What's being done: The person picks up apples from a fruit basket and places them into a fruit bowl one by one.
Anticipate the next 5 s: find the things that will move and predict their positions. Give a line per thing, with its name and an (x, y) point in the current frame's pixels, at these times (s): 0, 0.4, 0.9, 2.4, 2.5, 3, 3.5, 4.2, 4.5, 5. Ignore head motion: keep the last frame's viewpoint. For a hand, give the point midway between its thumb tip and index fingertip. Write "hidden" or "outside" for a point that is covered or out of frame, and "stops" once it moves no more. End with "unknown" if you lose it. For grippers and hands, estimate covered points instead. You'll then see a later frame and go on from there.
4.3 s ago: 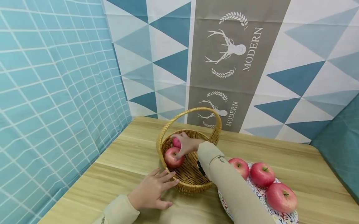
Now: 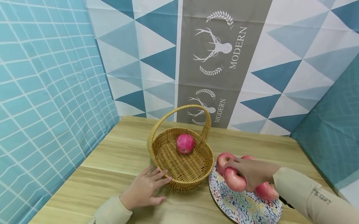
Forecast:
pale red apple: (235, 179) (251, 190) (248, 202) (241, 193) stops
right hand: (232, 181) (246, 195) (243, 207) (230, 165) (228, 161) (207, 150) (188, 140) (183, 134) (181, 136) (179, 142)

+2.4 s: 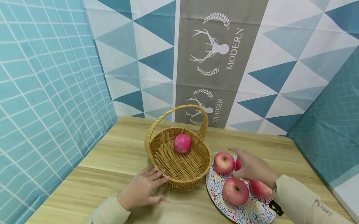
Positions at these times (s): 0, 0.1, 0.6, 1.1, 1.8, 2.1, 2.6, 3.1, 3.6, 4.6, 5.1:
bright pink apple: (183, 143) (183, 143) (183, 143) (183, 143) (183, 144) (183, 144) (181, 145) (181, 149) (188, 142) (259, 174) (270, 203)
right hand: (227, 164) (225, 160) (204, 149) (185, 139) (181, 133) (179, 136) (177, 142) (176, 148) (185, 143) (255, 175) (268, 204)

